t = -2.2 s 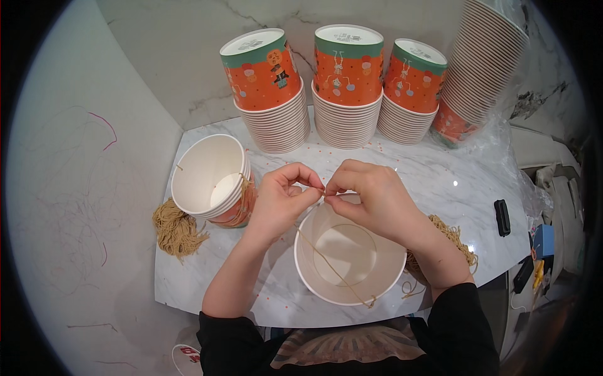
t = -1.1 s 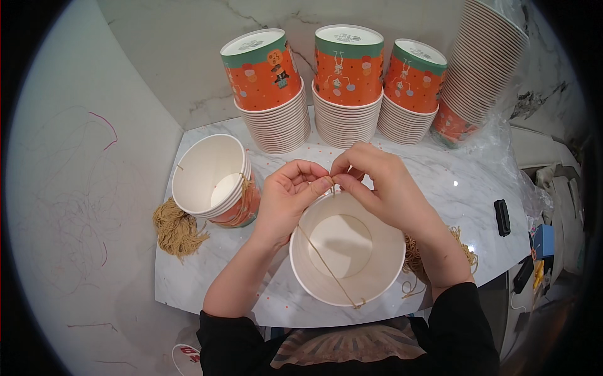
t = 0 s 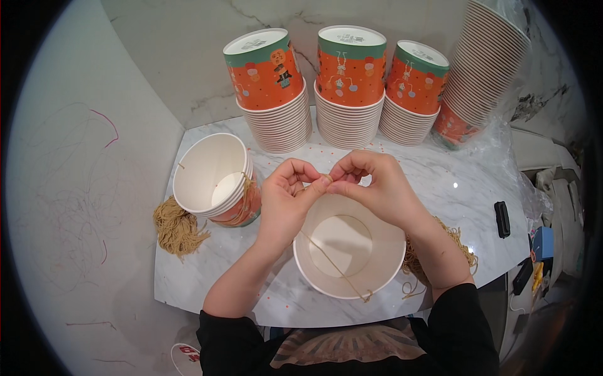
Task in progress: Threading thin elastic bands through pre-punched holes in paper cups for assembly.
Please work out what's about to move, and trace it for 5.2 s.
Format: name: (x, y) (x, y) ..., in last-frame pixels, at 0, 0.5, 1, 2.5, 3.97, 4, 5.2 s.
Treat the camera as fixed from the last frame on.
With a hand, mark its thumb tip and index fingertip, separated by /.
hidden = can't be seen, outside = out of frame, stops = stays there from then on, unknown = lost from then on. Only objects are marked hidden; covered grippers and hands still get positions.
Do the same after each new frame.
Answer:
orange and green paper cup: (349, 244) (348, 244) (347, 244) (347, 246) (347, 256) (347, 256) (349, 261)
thin tan elastic band: (326, 257) (324, 251) (324, 250) (322, 249) (315, 250) (315, 250) (320, 251)
left hand: (325, 178)/(315, 175) (324, 180)/(315, 172) (319, 185)/(318, 179) (319, 182)/(318, 184) (311, 188)/(310, 187) (311, 188)/(310, 188) (322, 192)/(313, 188)
right hand: (331, 187)/(337, 177) (332, 188)/(335, 180) (332, 181)/(332, 182) (331, 188)/(332, 183) (329, 201)/(334, 195) (330, 200)/(334, 195) (340, 204)/(339, 200)

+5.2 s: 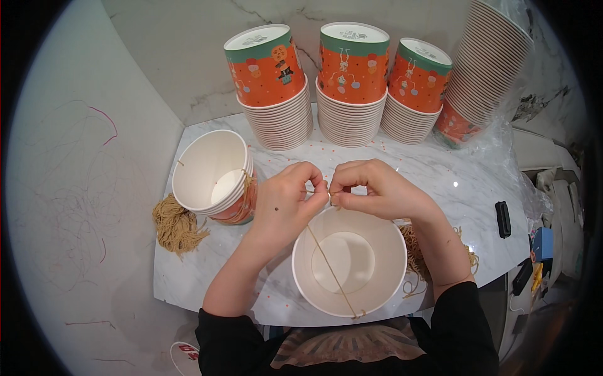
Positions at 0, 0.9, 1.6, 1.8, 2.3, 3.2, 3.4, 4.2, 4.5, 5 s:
orange and green paper cup: (350, 261) (350, 261) (350, 261) (350, 261) (347, 257) (355, 257) (355, 257) (352, 257) (366, 259) (378, 214)
thin tan elastic band: (320, 250) (319, 247) (317, 249) (315, 244) (308, 250) (316, 264) (316, 265) (324, 272) (352, 295) (333, 306)
left hand: (322, 191)/(313, 186) (320, 181)/(315, 181) (313, 191)/(307, 190) (301, 186)/(295, 184) (290, 200)/(284, 198) (312, 204)/(306, 204) (310, 205)/(304, 204) (325, 225)/(323, 205) (338, 293)/(332, 274) (301, 311)/(300, 293)
right hand: (340, 202)/(339, 199) (328, 185)/(329, 186) (327, 194)/(325, 199) (329, 193)/(327, 198) (334, 200)/(329, 202) (332, 203)/(327, 204) (333, 205)/(328, 206) (366, 223)/(363, 198) (380, 217)/(377, 205) (398, 153)/(392, 136)

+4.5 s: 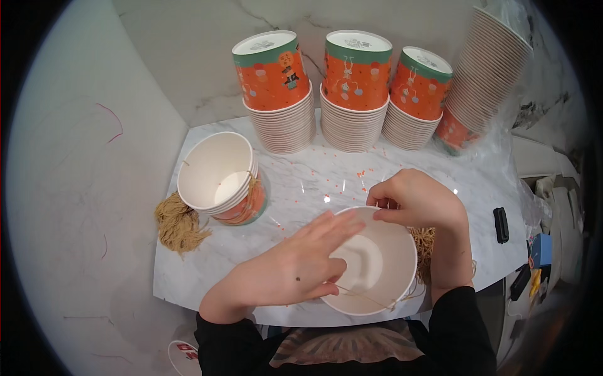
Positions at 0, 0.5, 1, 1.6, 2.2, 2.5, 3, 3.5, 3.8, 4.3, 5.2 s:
orange and green paper cup: (366, 260) (379, 216) (229, 125) (205, 146) (217, 159) (216, 159) (221, 158) (222, 161) (218, 167) (215, 175) (211, 182)
thin tan elastic band: (353, 293) (335, 291) (199, 217) (204, 195) (220, 202) (231, 204) (247, 208) (265, 190) (252, 219) stops
left hand: (338, 293)/(333, 274) (302, 310)/(301, 292) (190, 219)/(170, 230) (176, 191)/(163, 200) (202, 204)/(187, 208) (210, 212)/(194, 212) (223, 220)/(213, 195) (251, 235)/(249, 214) (205, 200)/(197, 175) (227, 221)/(222, 212) (208, 232)/(210, 220)
right hand: (380, 220)/(377, 208) (399, 158)/(393, 142) (249, 41)/(253, 35) (201, 102)/(202, 98) (235, 138)/(232, 121) (239, 131)/(228, 119) (236, 125)/(230, 121) (236, 126)/(229, 122) (233, 134)/(231, 129) (244, 146)/(243, 138) (233, 141)/(230, 135)

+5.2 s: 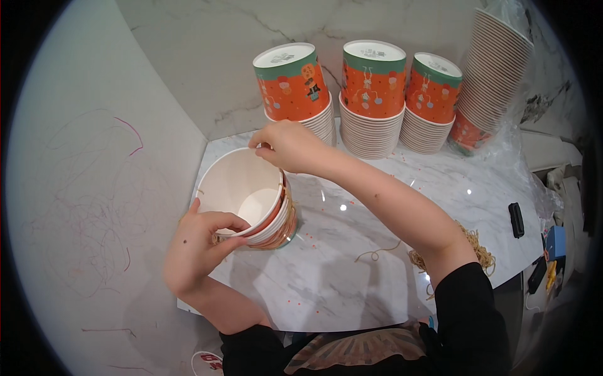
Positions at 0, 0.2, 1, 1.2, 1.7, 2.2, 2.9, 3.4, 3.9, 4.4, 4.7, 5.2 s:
thin tan elastic band: (288, 211) (288, 211) (288, 211) (288, 211) (288, 211) (288, 211) (288, 211) (288, 211) (279, 229) (289, 199) stops
left hand: (241, 242)/(243, 230) (242, 240)/(246, 229) (220, 209)/(205, 187) (206, 192)/(202, 188) (206, 207)/(206, 181) (204, 205)/(206, 181) (214, 194)/(197, 184) (221, 197)/(202, 183) (265, 248)/(273, 208) (283, 218)/(275, 189) (282, 204)/(271, 198) (298, 210)/(281, 180)
right hand: (261, 153)/(257, 146) (261, 155)/(258, 150) (263, 163)/(266, 158) (266, 164)/(269, 159) (272, 166)/(277, 160) (272, 164)/(278, 158) (257, 169)/(250, 148) (259, 167)/(253, 152) (274, 227)/(289, 231) (292, 264)/(303, 257) (293, 156)/(307, 150) (288, 75)/(288, 66)

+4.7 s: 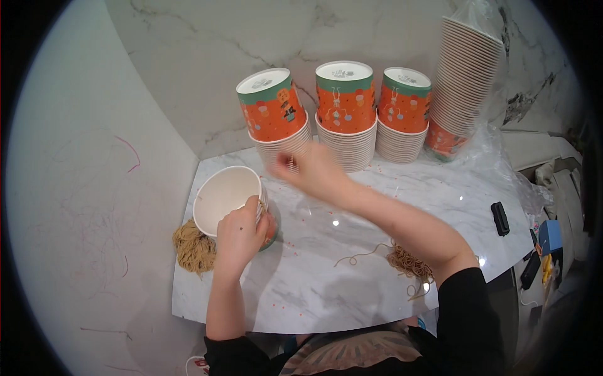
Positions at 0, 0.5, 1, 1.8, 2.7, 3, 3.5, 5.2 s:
orange and green paper cup: (271, 106) (271, 106) (269, 98) (289, 79) (347, 198) (343, 199) (336, 201) (339, 210)
left hand: (266, 214)/(256, 208) (280, 219)/(264, 192) (280, 199)/(256, 177) (293, 177)/(236, 143) (335, 238)/(333, 232) (323, 237)/(325, 230) (329, 243)/(327, 230) (334, 253)/(327, 229)
right hand: (273, 170)/(285, 165) (270, 97)/(269, 88) (270, 82)/(270, 74) (345, 122)/(359, 113) (376, 209)/(381, 207) (369, 231)/(378, 216) (370, 220)/(378, 206) (354, 257)/(339, 237)

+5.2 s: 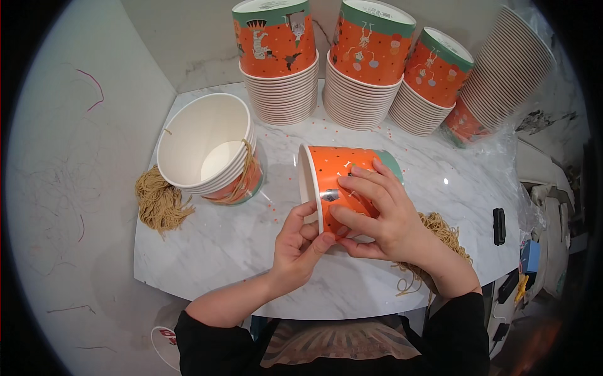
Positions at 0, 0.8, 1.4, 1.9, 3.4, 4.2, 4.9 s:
orange and green paper cup: (347, 186) (340, 187) (349, 178) (359, 189) stops
thin tan elastic band: (349, 237) (349, 237) (332, 237) (333, 250) (346, 253) (341, 252) (332, 251)
left hand: (325, 234)/(319, 200) (302, 205)/(299, 194) (329, 228)/(309, 189) (332, 252)/(325, 239) (337, 257)/(325, 254) (333, 251)/(321, 251) (331, 248)/(322, 250)
right hand: (348, 240)/(335, 215) (348, 224)/(338, 187) (343, 255)/(336, 247) (346, 257)/(348, 250) (345, 263)/(344, 256) (342, 265)/(340, 255) (340, 257)/(340, 251)

